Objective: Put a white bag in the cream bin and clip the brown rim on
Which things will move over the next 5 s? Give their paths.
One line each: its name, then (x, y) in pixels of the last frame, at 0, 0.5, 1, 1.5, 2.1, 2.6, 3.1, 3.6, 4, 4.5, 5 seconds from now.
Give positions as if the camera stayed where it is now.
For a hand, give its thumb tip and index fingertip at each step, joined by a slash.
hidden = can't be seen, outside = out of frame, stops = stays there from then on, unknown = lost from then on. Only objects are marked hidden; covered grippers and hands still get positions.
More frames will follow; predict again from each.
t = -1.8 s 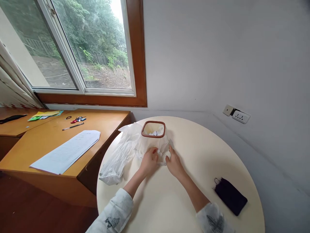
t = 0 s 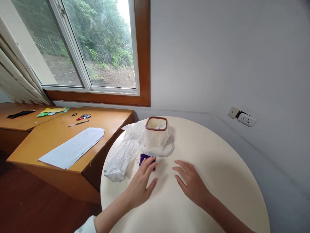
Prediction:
cream plastic bin: (156, 134) (156, 134) (156, 134) (158, 134) (167, 137) (182, 169) (181, 170) (178, 172) stops
brown bin rim: (156, 124) (156, 124) (156, 124) (159, 124) (168, 125) (186, 150) (186, 154) (183, 155) (182, 152) (181, 152) (186, 145)
white plastic bag with paper scraps: (157, 140) (157, 140) (157, 140) (159, 140) (166, 146) (180, 178) (180, 177) (177, 181) stops
right hand: (178, 176)/(172, 170) (185, 202)/(180, 182) (185, 201)/(179, 183) (198, 194)/(193, 190) (199, 194)/(193, 191) (189, 163)/(186, 155) (187, 170)/(185, 170) (186, 172)/(184, 172) (186, 165)/(185, 167) (187, 164)/(186, 167) (192, 162)/(191, 162)

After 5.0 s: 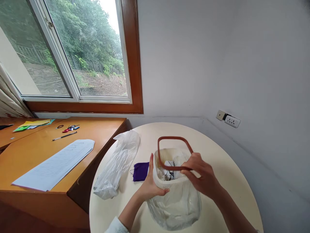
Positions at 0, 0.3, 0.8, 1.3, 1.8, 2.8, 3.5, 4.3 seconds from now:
cream plastic bin: (171, 181) (170, 181) (170, 179) (170, 179) (170, 179) (173, 174) (167, 147) hidden
brown bin rim: (176, 153) (203, 157) (217, 176) (232, 188) stops
white plastic bag with paper scraps: (173, 192) (173, 191) (172, 188) (172, 186) (171, 185) (173, 179) (171, 151) (176, 154)
left hand: (169, 190)/(150, 155) (168, 191)/(150, 154) (168, 187)/(149, 153) (144, 159)/(145, 154) (154, 166)/(152, 166) (157, 170)/(152, 157) (143, 142)/(142, 136) (134, 152)/(131, 144)
right hand: (184, 169)/(184, 169) (203, 166)/(203, 166) (213, 186)/(213, 187) (216, 186)/(214, 184) (186, 175)/(187, 174) (192, 181)/(188, 171) (202, 143)/(197, 139) unknown

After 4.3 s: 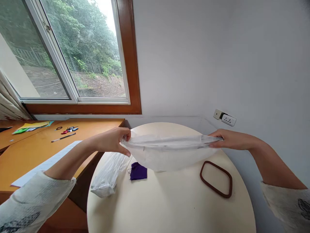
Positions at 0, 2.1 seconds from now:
white plastic bag with paper scraps: (170, 151) (189, 151)
left hand: (128, 151)/(126, 143) (159, 141)/(159, 128)

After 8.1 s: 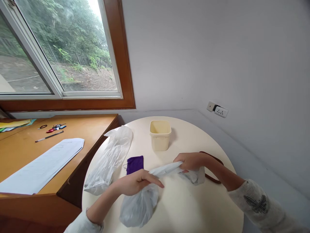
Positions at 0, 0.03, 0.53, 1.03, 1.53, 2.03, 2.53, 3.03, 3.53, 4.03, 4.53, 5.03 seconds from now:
white plastic bag with paper scraps: (144, 199) (144, 199) (160, 170) (167, 182) (162, 198) (165, 185) (163, 176) (157, 166) (162, 175) stops
left hand: (154, 180)/(165, 187) (154, 180)/(165, 187) (155, 166)/(156, 156) (154, 165)/(157, 143) (164, 175)/(173, 175) (164, 168)/(165, 161) (164, 168)/(163, 164) (162, 164)/(161, 162) (161, 168)/(164, 169) (163, 168)/(165, 171) (161, 167)/(160, 172) (161, 167)/(160, 163)
right hand: (185, 169)/(185, 172) (185, 169)/(186, 172) (177, 194)/(175, 196) unknown

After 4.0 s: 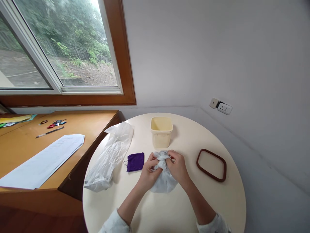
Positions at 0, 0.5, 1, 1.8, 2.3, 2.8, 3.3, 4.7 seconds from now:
white plastic bag with paper scraps: (163, 173) (163, 174) (161, 173) (166, 173) (168, 170) (174, 175) (194, 123) (189, 128)
left hand: (164, 166)/(166, 169) (162, 165)/(161, 170) (162, 165)/(161, 161) (173, 179)/(168, 163) (167, 172)/(165, 157) (161, 164)/(162, 158) (148, 157)/(148, 158) (135, 173)/(139, 166)
right hand: (168, 158)/(165, 161) (169, 164)/(169, 167) (168, 164)/(160, 153) (165, 152)/(164, 152) (176, 145)/(173, 144) (172, 161)/(171, 157) (197, 120)/(199, 115) (189, 141)/(185, 138)

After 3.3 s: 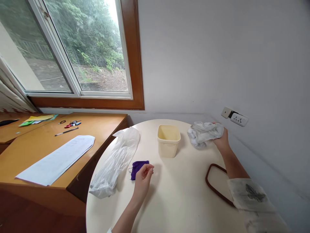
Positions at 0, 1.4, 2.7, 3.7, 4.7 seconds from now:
white plastic bag with paper scraps: (204, 134) (199, 140) stops
purple cloth: (139, 169) (141, 170) (160, 186) (182, 165) hidden
left hand: (153, 167)/(154, 169) (140, 182)/(144, 175) (154, 180)/(156, 186) (150, 179)/(151, 185) (148, 176)/(148, 170)
right hand: (208, 131)/(210, 126) (199, 155)/(194, 151) (163, 185)/(158, 186) (189, 160)/(184, 155) (171, 144)/(168, 144)

